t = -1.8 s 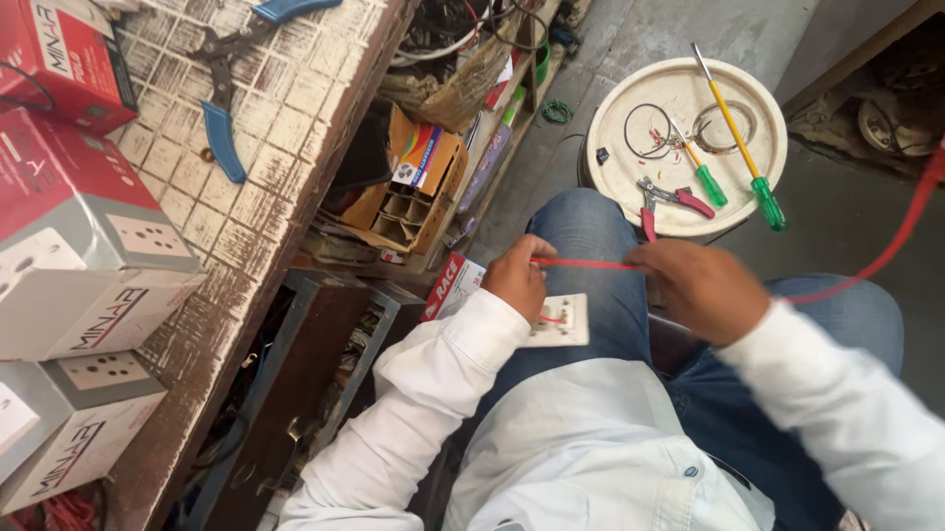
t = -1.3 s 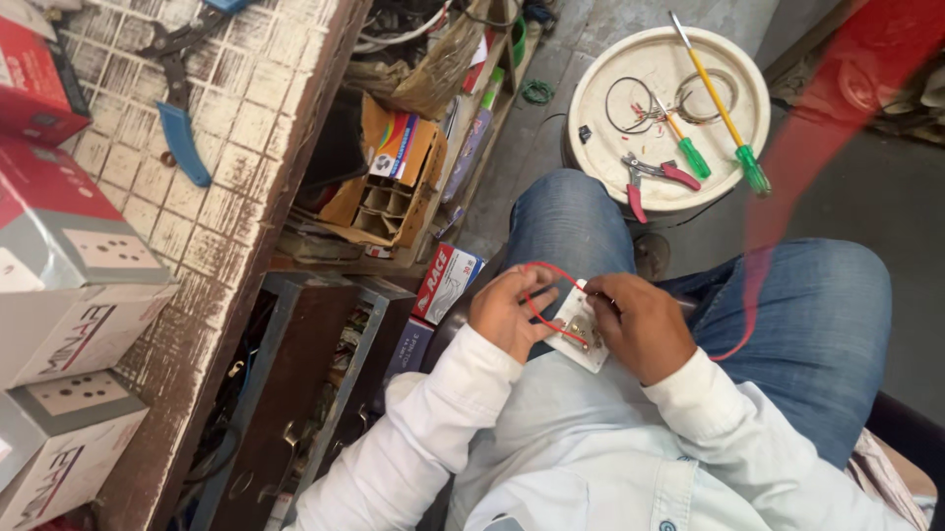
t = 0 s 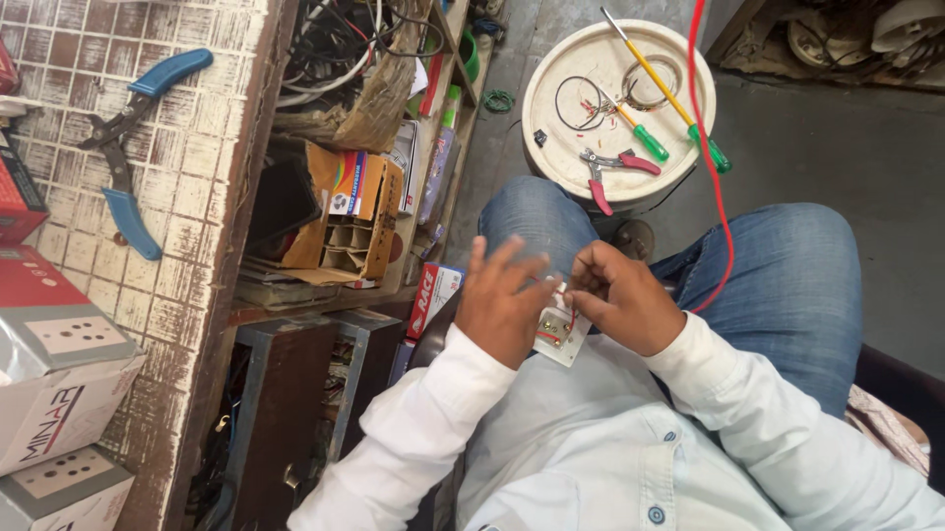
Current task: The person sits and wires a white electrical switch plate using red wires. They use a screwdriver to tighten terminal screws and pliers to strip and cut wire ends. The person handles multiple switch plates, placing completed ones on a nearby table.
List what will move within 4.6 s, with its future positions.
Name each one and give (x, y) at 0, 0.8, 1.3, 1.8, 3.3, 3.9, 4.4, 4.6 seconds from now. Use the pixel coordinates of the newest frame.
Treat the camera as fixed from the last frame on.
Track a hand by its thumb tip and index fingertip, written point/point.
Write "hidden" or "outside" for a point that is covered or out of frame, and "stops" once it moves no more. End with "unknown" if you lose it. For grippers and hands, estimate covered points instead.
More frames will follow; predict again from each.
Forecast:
white switch plate: (560, 329) (538, 351) stops
long red wire: (725, 221) (524, 96) (557, 95) (547, 101) (459, 116) (445, 117) (453, 105) (460, 108)
red-handled wire stripper pliers: (605, 168) (603, 178) (567, 276) (564, 282) (561, 294) (564, 294) (591, 277) (588, 279)
short red jumper wire: hidden hidden hidden hidden hidden hidden (505, 330) (483, 312)
left hand: (541, 304)/(551, 282) (508, 252)/(503, 254) (518, 249)/(515, 247) (526, 264)/(518, 245) (516, 268)/(523, 262) (556, 292)/(510, 294) (505, 263)/(477, 244) (478, 255)/(465, 227)
right hand: (570, 298)/(579, 279) (596, 223)/(617, 164) (583, 307)/(557, 254) (584, 314)/(557, 275) (568, 331)/(556, 260) (575, 323)/(555, 279) (581, 315)/(573, 268) (576, 321)/(563, 267)

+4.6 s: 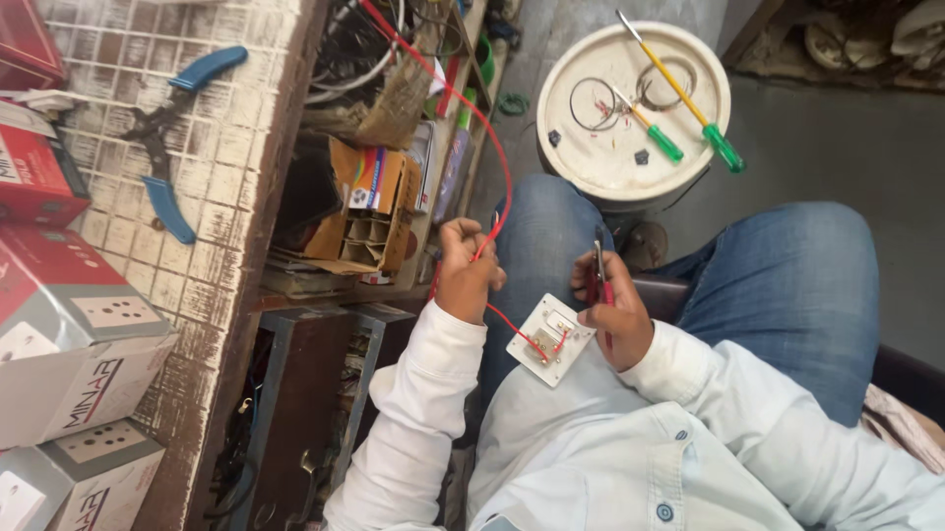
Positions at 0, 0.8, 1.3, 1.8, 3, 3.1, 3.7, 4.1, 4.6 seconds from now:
long red wire: (480, 118) (484, 133) (448, 145) (355, 155) (360, 210) (367, 208) (354, 196) (362, 195) (341, 206)
red-handled wire stripper pliers: (602, 280) (583, 290) (584, 284) (616, 284) (626, 172) stops
short red jumper wire: (499, 314) (531, 276) (535, 276) (520, 341) (526, 335) (526, 334) (527, 315) (531, 314) (530, 322)
left hand: (494, 258)/(482, 232) (529, 281)/(515, 215) (545, 279)/(545, 228) (519, 272)/(516, 257) (534, 356)/(532, 353) (535, 356)/(529, 357) (545, 347)/(538, 331) (539, 339)/(539, 334) (540, 349)/(542, 338)
right hand: (590, 324)/(578, 271) (591, 332)/(575, 267) (596, 318)/(579, 258) (614, 327)/(602, 264) (544, 366)/(542, 356) (542, 363)/(549, 352) (546, 346)/(564, 335) (558, 343)/(554, 331) (556, 348)/(551, 338)

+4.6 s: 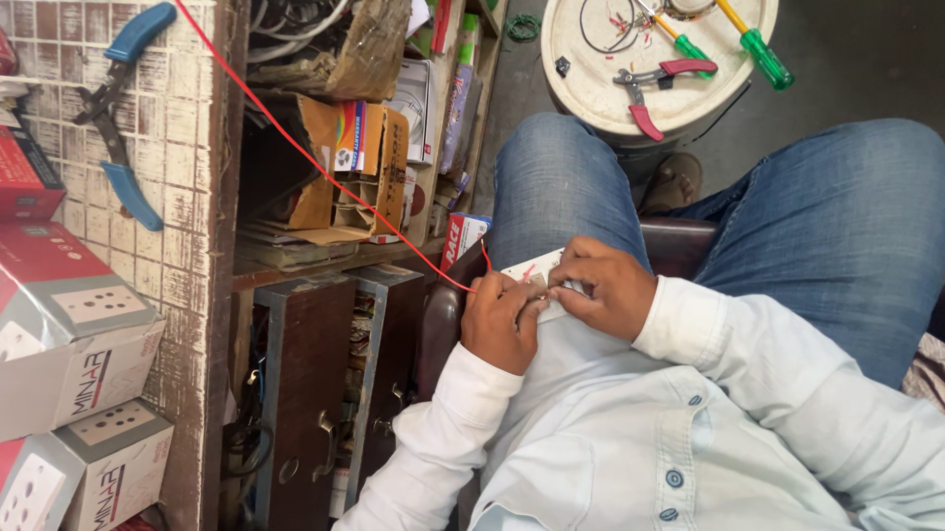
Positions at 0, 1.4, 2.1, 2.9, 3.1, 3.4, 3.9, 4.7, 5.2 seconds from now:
white switch plate: (540, 285) (534, 281) (535, 282) (539, 284) (528, 291) (500, 306) (500, 306) (556, 282) (575, 277)
long red wire: (312, 162) (306, 170) (316, 175) (281, 180) (262, 169) (348, 143) (331, 137) (336, 146) (350, 128)
short red jumper wire: (529, 273) (531, 279) (525, 275) (504, 303) (478, 291) (466, 326) (534, 306) (579, 290) (582, 310)
left hand: (539, 301)/(540, 290) (541, 309)/(539, 290) (543, 305)/(535, 295) (472, 284)/(481, 257) (477, 304)/(477, 270) (459, 333)/(448, 297) (479, 285)/(495, 268) (549, 311)/(533, 285) (562, 304)/(555, 299)
right hand: (557, 298)/(552, 288) (557, 303)/(553, 291) (551, 304)/(550, 293) (578, 265)/(570, 254) (553, 289)/(540, 274) (509, 323)/(473, 296) (579, 286)/(562, 306) (610, 295)/(593, 286) (589, 328)/(583, 329)

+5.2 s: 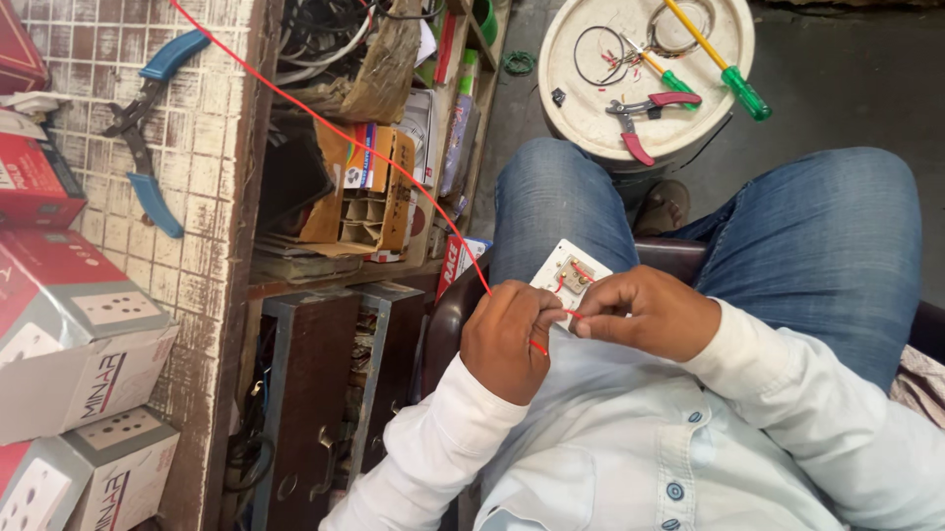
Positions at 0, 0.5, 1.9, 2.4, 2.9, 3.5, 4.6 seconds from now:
white switch plate: (570, 282) (588, 258) (502, 253) (517, 266) (527, 260) stops
long red wire: (362, 145) (297, 197) (385, 159) (376, 139) (374, 126) (377, 121) (370, 120)
short red jumper wire: (577, 314) (543, 342) (552, 271) (553, 271) (535, 270) (529, 253) (529, 257)
left hand: (559, 307)/(552, 303) (528, 331)/(526, 359) (485, 296)/(490, 256) (528, 300)/(516, 271) (515, 277)/(512, 272) (508, 269)/(503, 253) (521, 270)/(508, 257)
right hand: (584, 333)/(579, 334) (551, 348)/(575, 337) (576, 291)/(573, 298) (569, 294)/(564, 285) (555, 281)/(551, 270) (547, 267)/(555, 261) (542, 272)/(549, 265)

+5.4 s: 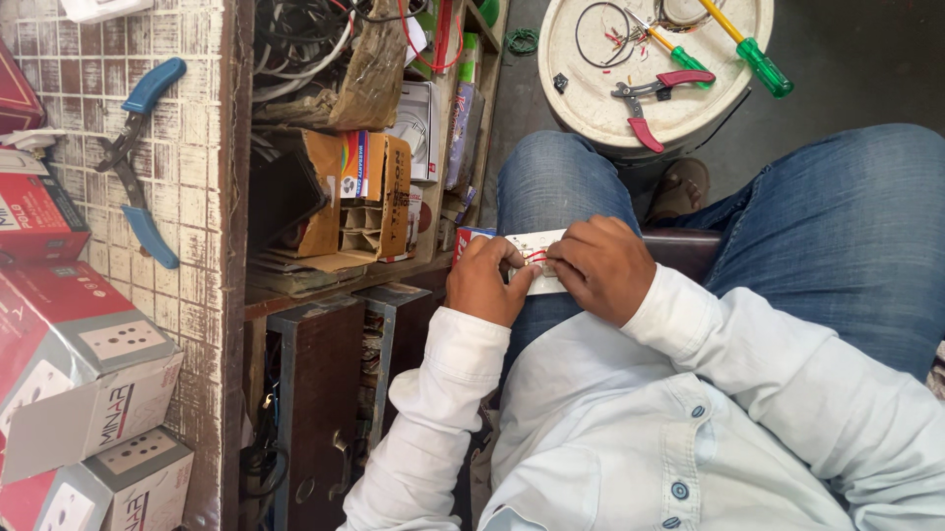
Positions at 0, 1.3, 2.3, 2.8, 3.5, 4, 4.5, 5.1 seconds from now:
white switch plate: (539, 263) (554, 265) (538, 253) (514, 234) (505, 228) (505, 228) (507, 227) (514, 227)
small green-and-yellow screwdriver: (669, 47) (669, 47) (660, 46) (625, 183) (570, 276) (571, 276) (572, 284) (582, 288)
short red jumper wire: (536, 258) (553, 266) (609, 271) (582, 240) (565, 230) (565, 231) (563, 237) (571, 239)
left hand: (535, 270)/(518, 264) (547, 281)/(539, 270) (530, 273)/(525, 244) (525, 254)/(498, 229) (519, 262)/(497, 226) (518, 262)/(497, 225) (514, 264)/(498, 224) (517, 266)/(510, 232)
right hand: (554, 272)/(552, 261) (564, 280)/(564, 272) (671, 75)/(690, 62) (666, 198)/(663, 179) (625, 288)/(604, 275) (620, 288)/(599, 277) (612, 297)/(610, 279) (607, 309)/(611, 287)

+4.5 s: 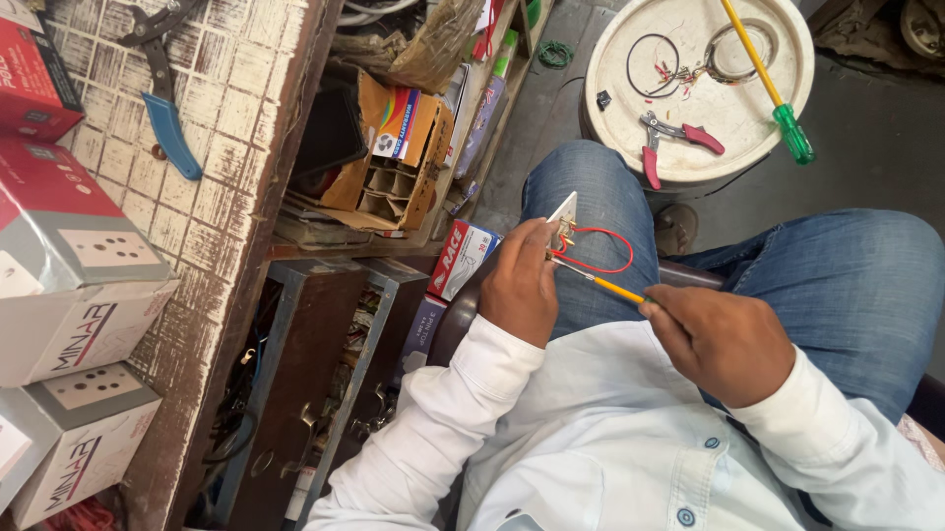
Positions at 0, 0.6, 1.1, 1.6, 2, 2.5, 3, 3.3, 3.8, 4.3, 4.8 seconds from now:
white switch plate: (560, 227) (566, 229) (558, 236) (559, 234) (561, 236) (562, 237) (557, 239) (556, 238) (555, 242) (560, 243) (562, 247)
small green-and-yellow screwdriver: (632, 296) (632, 303) (639, 298) (638, 294) (638, 293) (633, 294) (647, 279) (646, 275) (646, 271) (644, 280) (651, 282)
left hand: (552, 266)/(553, 222) (556, 270)/(562, 233) (561, 272)/(564, 250) (565, 271)/(563, 248) (566, 272)/(564, 248) (564, 275)/(565, 246) (562, 275)/(566, 238) (558, 273)/(566, 239) (557, 269)/(564, 239) (560, 269)/(567, 242) (563, 281)/(573, 247)
right hand: (654, 318)/(653, 300) (640, 329)/(645, 308) (651, 323)/(653, 297) (654, 319)/(652, 292) (668, 315)/(649, 289) (671, 322)/(648, 293) (656, 307)/(656, 280) (657, 307)/(649, 276) (685, 304)/(649, 272) (652, 310)/(649, 277) (647, 300)/(663, 286)

